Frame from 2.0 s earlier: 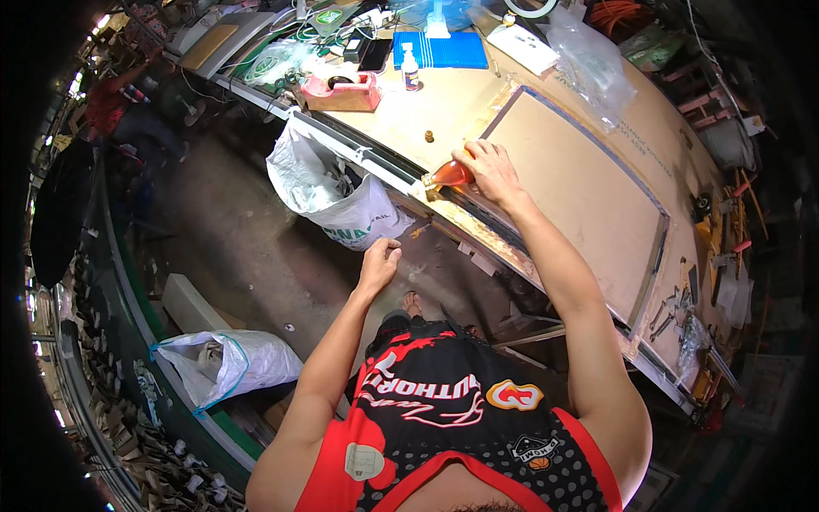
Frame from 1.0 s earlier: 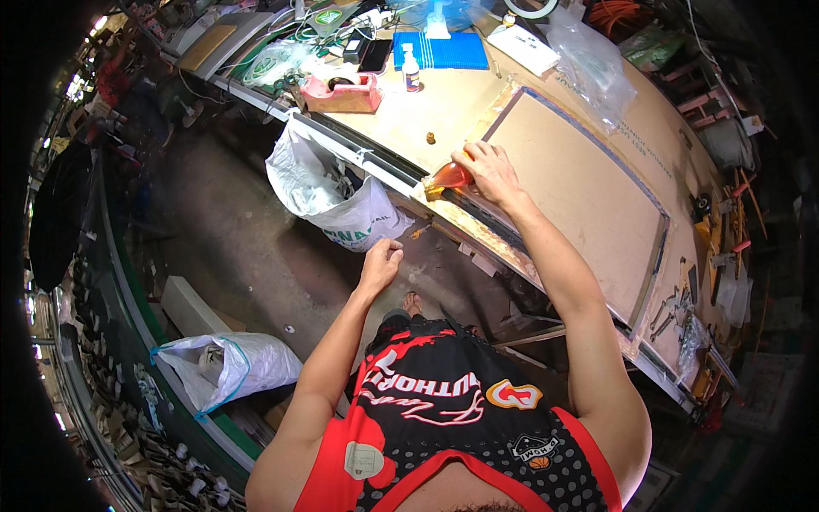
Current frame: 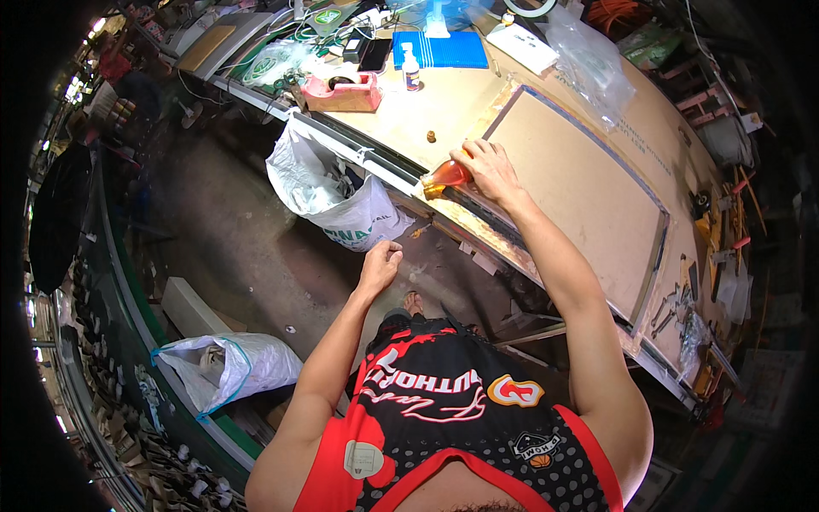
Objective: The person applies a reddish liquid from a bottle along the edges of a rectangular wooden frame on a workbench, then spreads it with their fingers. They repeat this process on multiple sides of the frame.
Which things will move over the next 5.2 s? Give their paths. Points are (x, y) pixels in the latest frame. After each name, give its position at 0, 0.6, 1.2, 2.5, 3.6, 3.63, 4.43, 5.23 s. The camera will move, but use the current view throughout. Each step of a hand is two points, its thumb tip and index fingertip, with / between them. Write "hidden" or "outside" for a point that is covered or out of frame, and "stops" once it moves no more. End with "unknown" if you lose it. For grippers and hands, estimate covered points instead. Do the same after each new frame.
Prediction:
glass bottle of reddish liquid with orange label: (452, 172) (451, 174) (478, 191) (605, 298) (642, 367) (642, 368) (636, 376) (625, 366)
left hand: (398, 253)/(397, 248) (398, 254)/(397, 249) (417, 258)/(416, 253) (503, 293)/(504, 290) (552, 328)/(552, 324) (553, 328)/(552, 325) (555, 337)/(555, 333) (546, 337)/(546, 333)

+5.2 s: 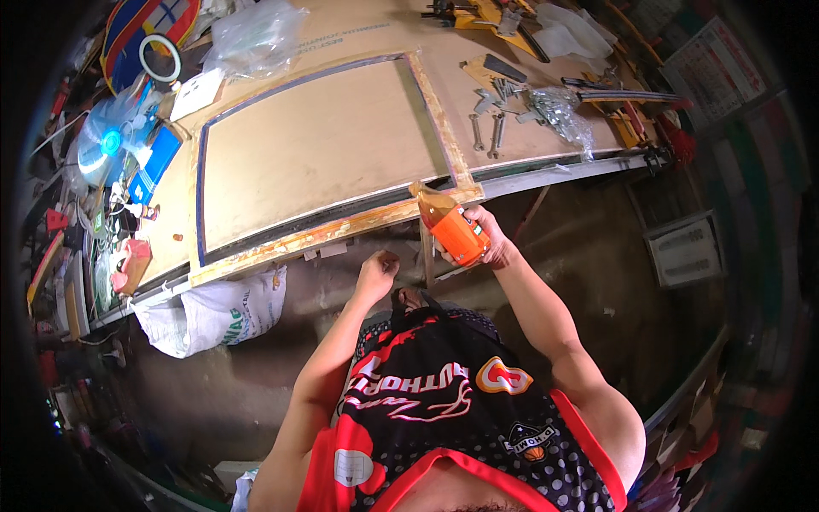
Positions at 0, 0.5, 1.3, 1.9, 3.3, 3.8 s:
glass bottle of reddish liquid with orange label: (452, 228) (400, 136) (384, 138) stops
left hand: (395, 264)/(394, 261) (377, 271)/(376, 265) (333, 293)/(334, 289) (329, 291)/(331, 289) (433, 270)/(432, 269) (432, 266)/(430, 265)
right hand: (466, 212)/(433, 229) (386, 154)/(410, 128) (390, 207)/(390, 187) (414, 270)/(404, 253) (491, 220)/(464, 198) (493, 214)/(467, 194)

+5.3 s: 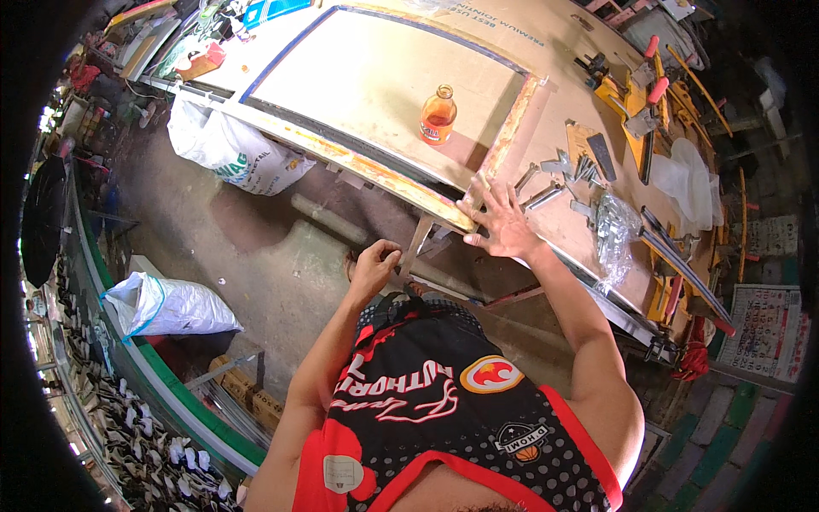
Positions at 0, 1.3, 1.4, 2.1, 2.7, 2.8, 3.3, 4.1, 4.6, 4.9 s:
left hand: (398, 254)/(398, 252) (393, 254)/(393, 252) (393, 254)/(394, 253) (392, 255)/(392, 253) (392, 253)/(393, 252) (391, 253)/(392, 251) (388, 247)/(389, 246) (380, 222)/(380, 221) (377, 218)/(378, 217) (378, 217)/(379, 214)
right hand: (461, 247)/(457, 209) (445, 242)/(436, 206) (443, 243)/(435, 206) (435, 237)/(427, 200) unknown

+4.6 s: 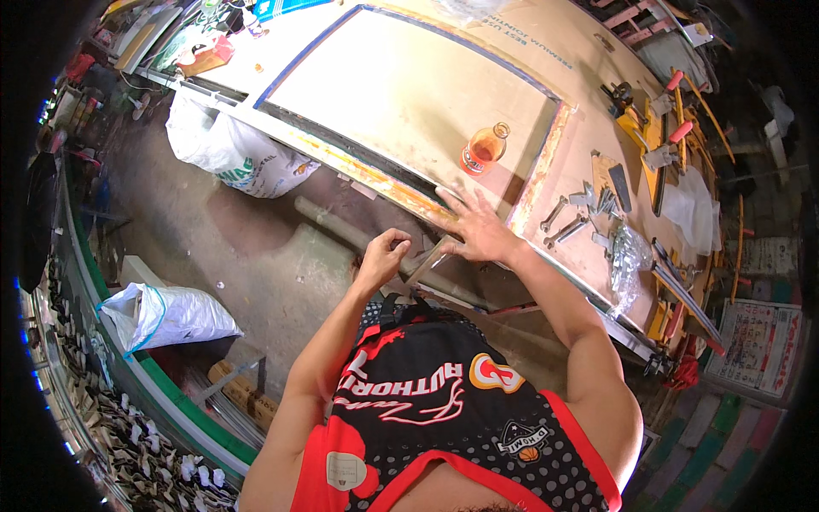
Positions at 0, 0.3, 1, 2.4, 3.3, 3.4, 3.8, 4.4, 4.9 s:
left hand: (407, 243)/(407, 241) (407, 242)/(407, 238) (402, 239)/(402, 235) (379, 229)/(380, 227) (371, 224)/(373, 221) (370, 224)/(371, 221) (365, 222)/(367, 218) (358, 219)/(360, 216) (353, 214)/(355, 212)
right hand: (441, 254)/(430, 215) (439, 249)/(430, 210) (429, 244)/(421, 205) (404, 231)/(397, 195) (390, 222)/(385, 186) (389, 218)/(385, 183) (383, 218)/(378, 183) (374, 213)/(371, 177) unknown

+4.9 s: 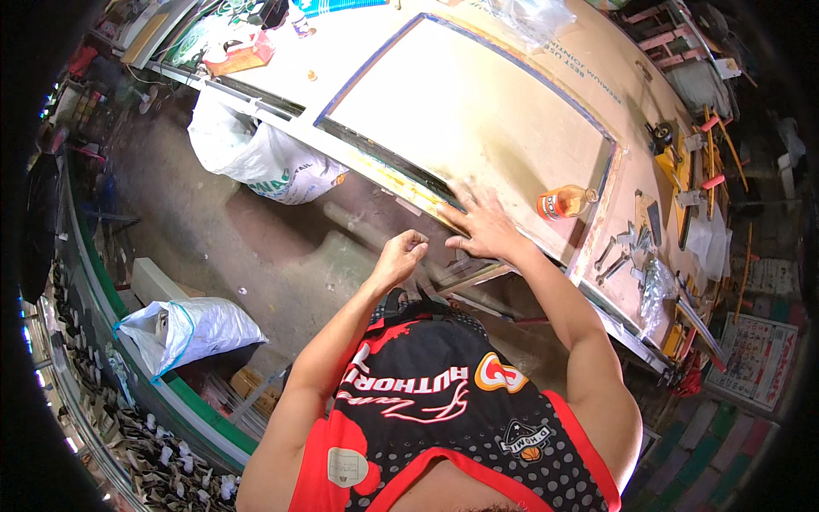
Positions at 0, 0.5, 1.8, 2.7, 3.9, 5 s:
left hand: (425, 247)/(424, 243) (421, 243)/(420, 240) (401, 236)/(402, 235) (388, 229)/(389, 227) (381, 217)/(382, 216) (368, 197)/(370, 199)

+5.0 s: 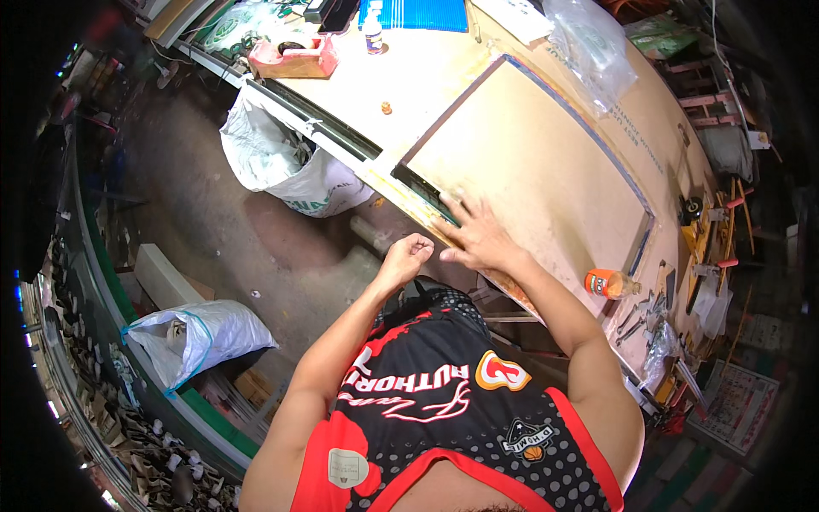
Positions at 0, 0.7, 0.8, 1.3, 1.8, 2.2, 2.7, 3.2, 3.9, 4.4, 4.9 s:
left hand: (429, 248)/(429, 248) (415, 242)/(415, 243) (414, 242)/(415, 243) (414, 239)/(414, 240) (414, 234)/(414, 236) (413, 230)/(413, 231) (410, 228)/(410, 228) (408, 227)/(409, 227) (403, 223)/(402, 227) (400, 226)/(400, 231) (398, 233)/(402, 229)
right hand: (441, 258)/(434, 219) (432, 246)/(428, 208) (431, 247)/(426, 211) (425, 245)/(418, 207) (417, 241)/(410, 205) (413, 234)/(407, 199) (404, 232)/(396, 197) (398, 229)/(389, 194) (395, 221)/(386, 191) (389, 213)/(382, 179) (378, 213)/(371, 179)

